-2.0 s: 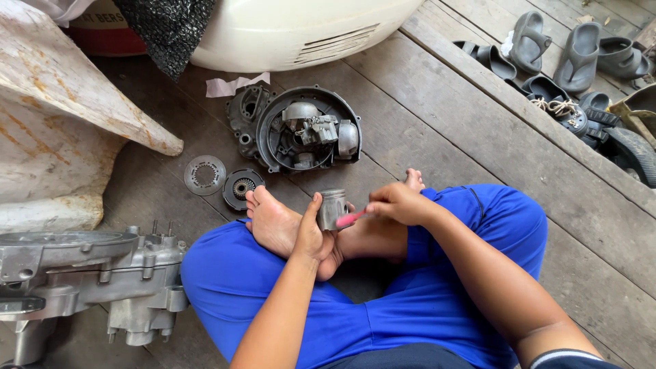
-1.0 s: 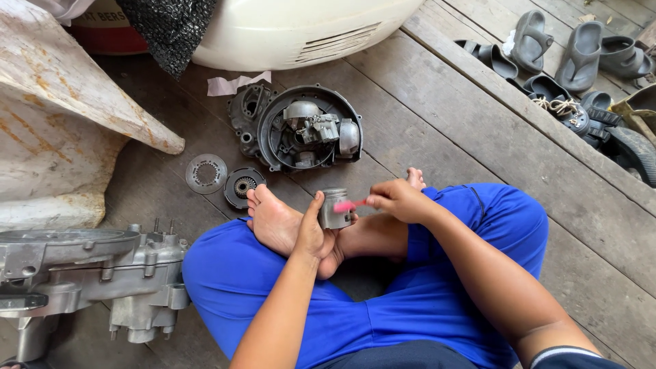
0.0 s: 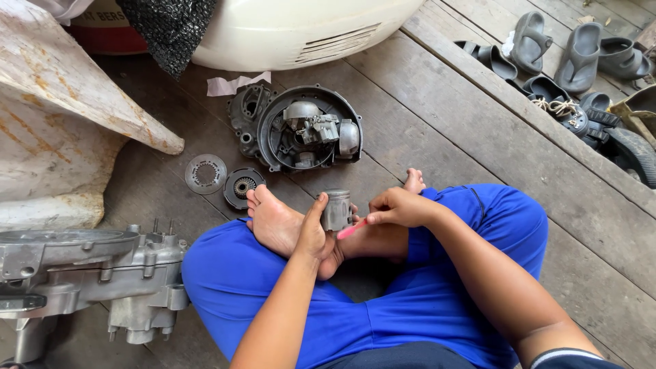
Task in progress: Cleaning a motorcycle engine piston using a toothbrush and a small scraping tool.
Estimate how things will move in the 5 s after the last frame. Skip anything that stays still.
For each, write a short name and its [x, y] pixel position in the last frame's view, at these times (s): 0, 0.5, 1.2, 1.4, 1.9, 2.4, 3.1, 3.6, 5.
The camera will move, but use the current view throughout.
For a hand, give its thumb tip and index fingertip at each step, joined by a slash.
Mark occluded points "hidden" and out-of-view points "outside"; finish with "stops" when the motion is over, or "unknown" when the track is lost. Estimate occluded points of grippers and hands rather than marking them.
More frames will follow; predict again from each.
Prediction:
pink toothbrush: [357, 227] [358, 190] [356, 198] [353, 234] [353, 215] [358, 203] [363, 202] [360, 222] [360, 222]
right hand: [369, 222]/[382, 224] [370, 200]/[381, 210] [370, 197]/[377, 203] [363, 225]/[371, 224] [364, 205]/[376, 210] [371, 195]/[384, 205] [373, 196]/[383, 204] [368, 212]/[383, 218] [369, 211]/[379, 213]

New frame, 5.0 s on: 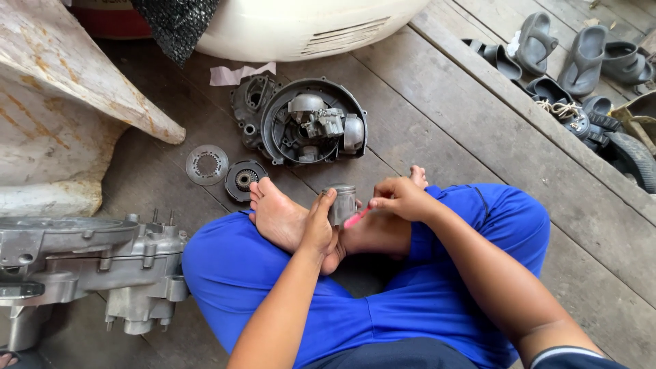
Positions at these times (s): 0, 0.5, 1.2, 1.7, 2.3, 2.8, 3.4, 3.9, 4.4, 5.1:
gray metal piston: [342, 204] [343, 203] [342, 203] [342, 201] [343, 205] [344, 201] [340, 195] [342, 197] [350, 193] [346, 214]
pink toothbrush: [361, 215] [362, 195] [365, 188] [365, 203] [364, 194] [363, 178] [358, 204] [364, 206] [372, 203] [350, 208]
left hand: [332, 190]/[341, 195] [336, 185]/[343, 191] [330, 185]/[340, 192] [331, 185]/[341, 190] [330, 189]/[342, 193] [331, 188]/[336, 182] [341, 197]/[333, 176] [346, 194]/[336, 173] [352, 190]/[343, 169] [339, 197]/[337, 177]
right hand: [370, 205]/[381, 207] [376, 188]/[383, 195] [375, 183]/[384, 194] [375, 195]/[389, 203] [377, 189]/[384, 197] [379, 177]/[383, 189] outside/[514, 281] outside/[434, 279] [366, 252]/[345, 202] [361, 272]/[345, 208]

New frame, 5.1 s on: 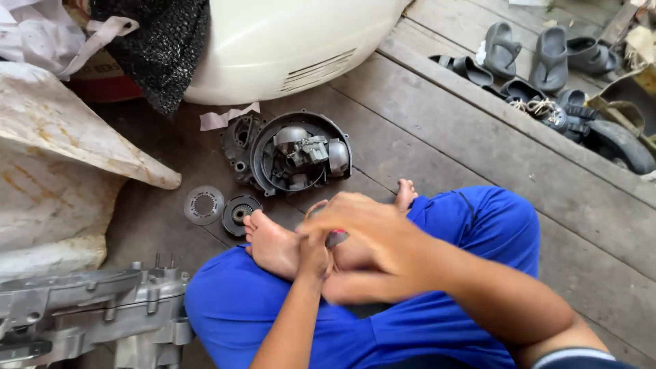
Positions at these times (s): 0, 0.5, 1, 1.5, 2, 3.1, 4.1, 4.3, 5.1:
gray metal piston: [336, 237] [321, 218] [330, 218] [328, 217] [327, 217] [322, 216] [332, 223] stops
pink toothbrush: [339, 231] [335, 214] [348, 219] [354, 222] [348, 209] [351, 215] [346, 189] [358, 183] [364, 217]
left hand: [327, 222]/[323, 202] [311, 218]/[317, 193] [314, 203]/[327, 194] [313, 202]/[328, 195] [313, 201]/[325, 205] [307, 197]/[324, 192] [337, 211]/[337, 203] [333, 215]/[339, 204] [340, 212]/[334, 201]
right hand: [328, 288]/[305, 231] [359, 215]/[351, 210] [363, 214]/[363, 217] [371, 217]/[370, 218] [365, 205]/[362, 208] [368, 214]/[367, 216] [346, 214]/[349, 190] [356, 202]/[356, 192] [381, 212]/[386, 212]

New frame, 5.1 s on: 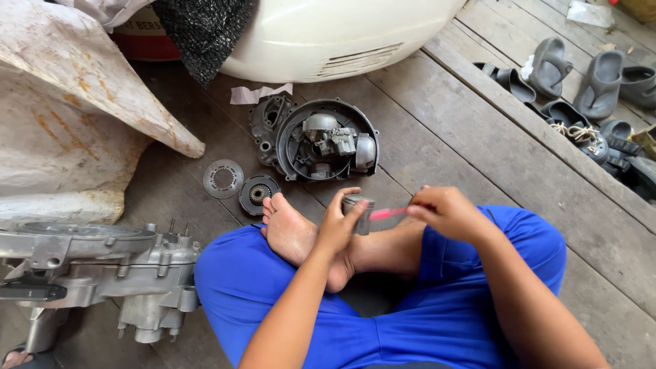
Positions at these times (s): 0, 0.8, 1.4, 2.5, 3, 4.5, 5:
pink toothbrush: [393, 212] [375, 220] [379, 209] [382, 206] [376, 223] [376, 218] [374, 225]
left hand: [368, 203]/[362, 192] [359, 193]/[364, 188] [362, 198]/[364, 186] [350, 197]/[358, 186] stops
right hand: [411, 210]/[415, 211] [390, 218]/[396, 220] [394, 212]/[398, 216] [393, 205]/[396, 209] [393, 221]/[397, 223] [391, 217]/[397, 219] [389, 223]/[394, 224]

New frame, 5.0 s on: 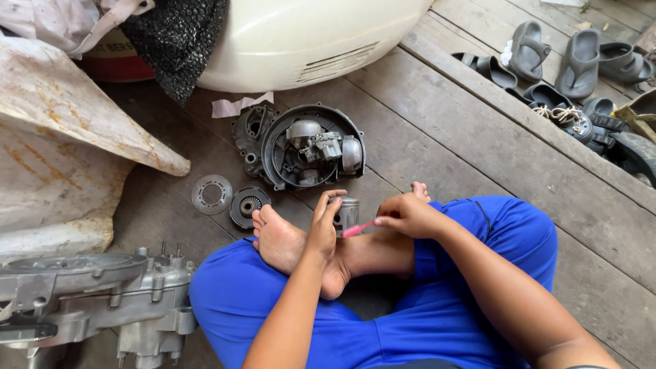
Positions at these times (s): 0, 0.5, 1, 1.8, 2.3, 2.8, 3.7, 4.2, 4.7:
pink toothbrush: [363, 227] [368, 203] [367, 209] [371, 196] [365, 211] [365, 215] [367, 228] [368, 223] [368, 204]
left hand: [338, 199]/[344, 190] [336, 200]/[343, 193] [330, 191]/[342, 187] [325, 194]/[337, 183] [331, 198]/[343, 187] [339, 203]/[352, 190] [339, 203]/[348, 191] [343, 200]/[344, 188] [347, 201]/[350, 191]
right hand: [377, 223]/[383, 224] [381, 203]/[384, 210] [377, 208]/[384, 214] [381, 199]/[383, 211] [373, 209]/[380, 217] [378, 214]/[383, 219] [380, 224]/[387, 228] [379, 219]/[385, 220] [380, 205]/[385, 211]

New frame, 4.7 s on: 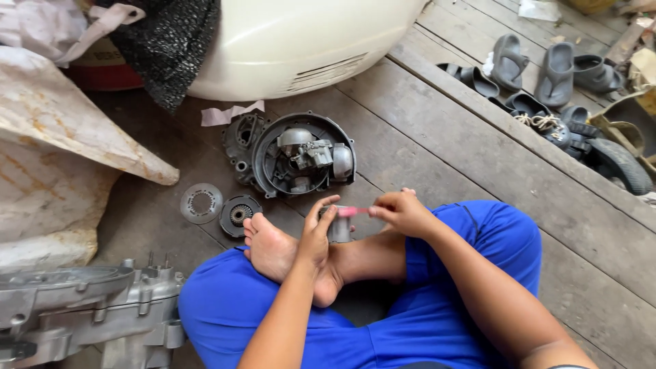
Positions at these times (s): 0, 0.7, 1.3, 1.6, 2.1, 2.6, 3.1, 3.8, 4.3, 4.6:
gray metal piston: [339, 224] [337, 223] [336, 223] [336, 217] [337, 213] [337, 220] [338, 222] [328, 219] [326, 216] [324, 214]
pink toothbrush: [359, 210] [354, 231] [355, 228] [357, 219] [357, 221] [357, 237] [360, 225] [360, 215] stops
left hand: [339, 207]/[341, 197] [334, 207]/[335, 195] [335, 208]/[332, 195] [333, 202]/[331, 190] [338, 199]/[336, 185] [329, 202]/[335, 194] [334, 207]/[334, 195] [311, 205]/[328, 194] [337, 209]/[322, 187] [337, 210]/[320, 189]
right hand: [371, 211]/[376, 216] [369, 227]/[375, 231] [371, 227]/[376, 230] [370, 219]/[376, 222] [370, 218]/[375, 223] [371, 234]/[375, 234] [371, 225]/[376, 227] [369, 216]/[372, 218] [378, 212]/[383, 210] [374, 214]/[379, 210]

